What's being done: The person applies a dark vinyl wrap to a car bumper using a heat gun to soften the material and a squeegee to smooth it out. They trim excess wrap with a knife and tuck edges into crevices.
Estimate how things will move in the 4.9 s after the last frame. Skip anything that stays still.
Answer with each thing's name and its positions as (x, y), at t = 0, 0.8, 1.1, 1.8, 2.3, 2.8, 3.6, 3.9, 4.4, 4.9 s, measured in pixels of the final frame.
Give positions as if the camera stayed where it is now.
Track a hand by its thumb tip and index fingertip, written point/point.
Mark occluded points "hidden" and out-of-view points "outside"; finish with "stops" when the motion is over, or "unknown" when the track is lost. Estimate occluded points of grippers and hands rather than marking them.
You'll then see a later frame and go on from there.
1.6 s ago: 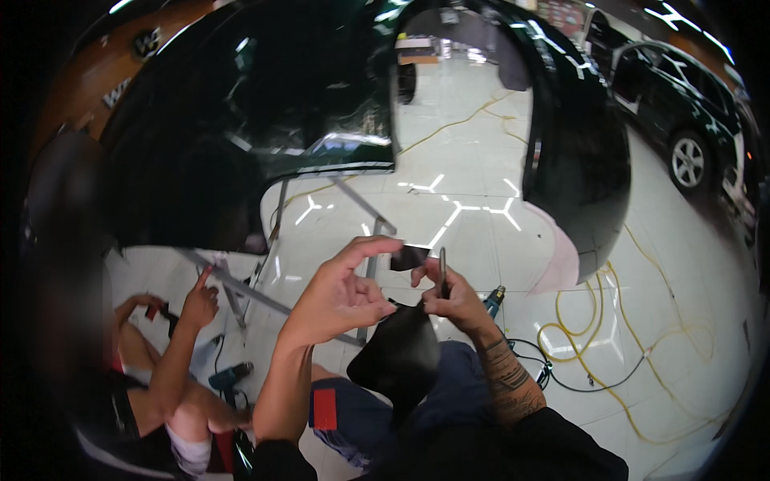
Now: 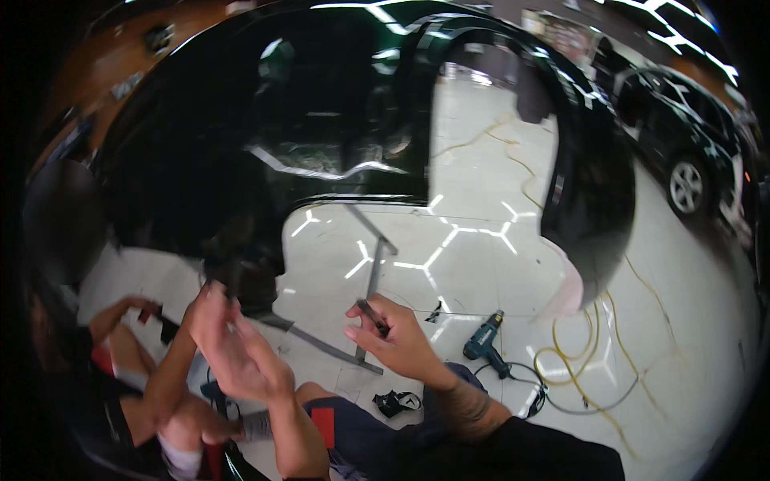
silver utility knife: (373, 317) (575, 86) (527, 108) (563, 13) (534, 9) (526, 6) (517, 4) (521, 0) (574, 17) (576, 79)
small dark vinyl patch: hidden (516, 134) (509, 114) (489, 65) (493, 53) (491, 53) (491, 48) (484, 50) (477, 50) (487, 55)
left hand: (239, 319)/(217, 295) (499, 145)/(498, 123) (500, 146)/(500, 110) (496, 65)/(486, 60) (498, 55)/(476, 44) (490, 54)/(477, 47) (497, 47)/(475, 40) (508, 44)/(484, 37) (498, 51)/(472, 38) (477, 49)/(468, 44)
right hand: (352, 331)/(352, 316) (562, 125)/(548, 98) (536, 131)/(541, 114) (551, 47)/(541, 42) (523, 39)/(528, 43) (515, 41)/(526, 43) (510, 39)/(528, 39) (516, 38)/(522, 33) (592, 66)/(570, 26) (606, 129)/(593, 101)

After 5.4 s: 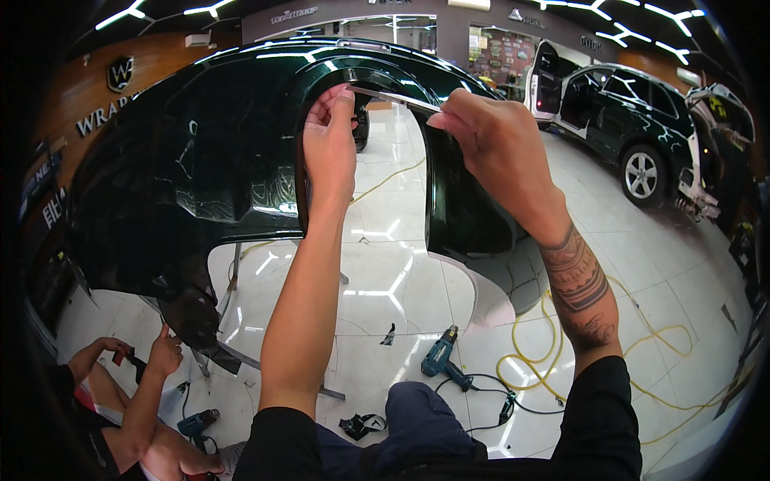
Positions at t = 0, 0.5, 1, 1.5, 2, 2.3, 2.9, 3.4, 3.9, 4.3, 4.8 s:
silver utility knife: (399, 100) (401, 99) (399, 100) (390, 97) (384, 95) (387, 96) (402, 104) (424, 140) (544, 135) (473, 77) (486, 87)
small dark vinyl patch: (361, 100) (361, 98) (361, 98) (360, 100) (361, 99) (361, 99) (361, 98) (347, 162) hidden hidden hidden
left hand: (346, 90)/(346, 89) (347, 90)/(346, 91) (348, 90)/(345, 89) (346, 89)/(343, 90) (348, 89)/(344, 88) (348, 89)/(343, 88) (347, 88)/(342, 89) (344, 151)/(351, 160) (377, 397)/(383, 384) (382, 95)/(392, 55) (364, 89)/(392, 62)
right hand: (445, 121)/(450, 115) (443, 122)/(435, 103) (437, 124)/(429, 106) (422, 116)/(418, 101) (417, 118)/(417, 112) (416, 117)/(419, 112) (431, 128)/(432, 124) (463, 171)/(466, 162) (533, 166)/(513, 187) (466, 115)/(457, 110) (475, 126)/(466, 122)

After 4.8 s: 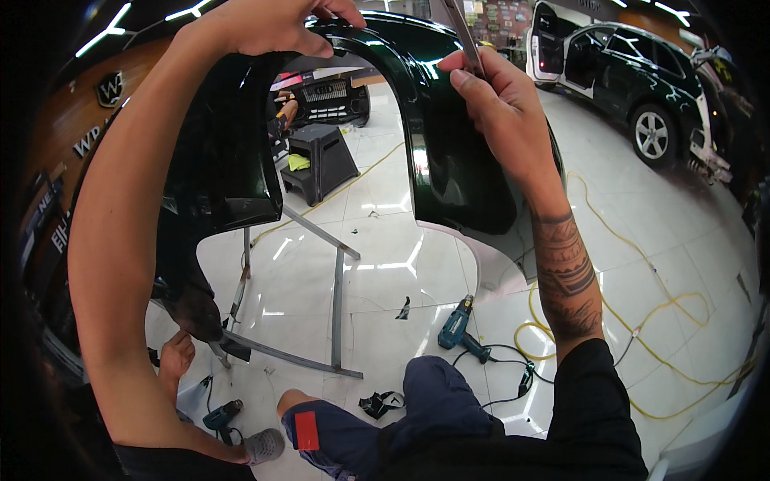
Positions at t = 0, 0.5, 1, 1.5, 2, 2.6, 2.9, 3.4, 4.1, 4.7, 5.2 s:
silver utility knife: (463, 34) (474, 50) (468, 56) (461, 57) (487, 60) (649, 178) (660, 300) (651, 368) (603, 413) (567, 438) hidden
red squeegee: (307, 430) (307, 430) (307, 430) (307, 430) (307, 430) (307, 430) (307, 430) (307, 430) (307, 430) (307, 430) outside
left hand: (329, 55)/(358, 24) (328, 47)/(340, 23) (317, 48)/(336, 31) (313, 52)/(338, 28) (320, 60)/(314, 29) (342, 40)/(337, 42) (340, 40)/(351, 44) (336, 43)/(364, 45) (340, 35)/(355, 47) (260, 46)/(276, 49) (481, 468)/(439, 451)
right hand: (456, 77)/(447, 74) (470, 95)/(461, 94) (463, 93)/(450, 91) (457, 91)/(447, 94) (478, 98)/(466, 98) (640, 217)/(624, 202) (649, 326)/(642, 317) (622, 401)/(623, 382) outside/(417, 476) (570, 442)/(562, 440) (628, 393)/(612, 399)

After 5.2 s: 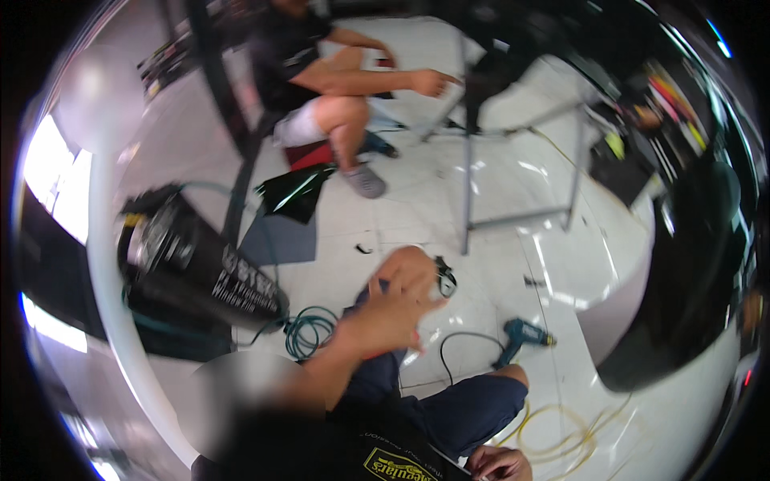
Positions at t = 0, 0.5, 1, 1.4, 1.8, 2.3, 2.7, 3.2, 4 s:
red squeegee: (328, 336) (260, 408) hidden hidden hidden hidden hidden hidden hidden
left hand: (412, 349)/(435, 303) (256, 382)/(267, 380) (293, 374)/(283, 386) (293, 331)/(286, 335) (335, 239)/(334, 232) (639, 233)/(635, 241) (603, 210)/(597, 198) (310, 221)/(305, 226) (322, 174)/(273, 189)
right hand: outside/(477, 477) outside outside/(393, 459) (369, 314)/(388, 253) (608, 350)/(624, 344) (622, 397)/(633, 401) (554, 364)/(560, 356) (461, 330)/(470, 317) (471, 328)/(474, 322)

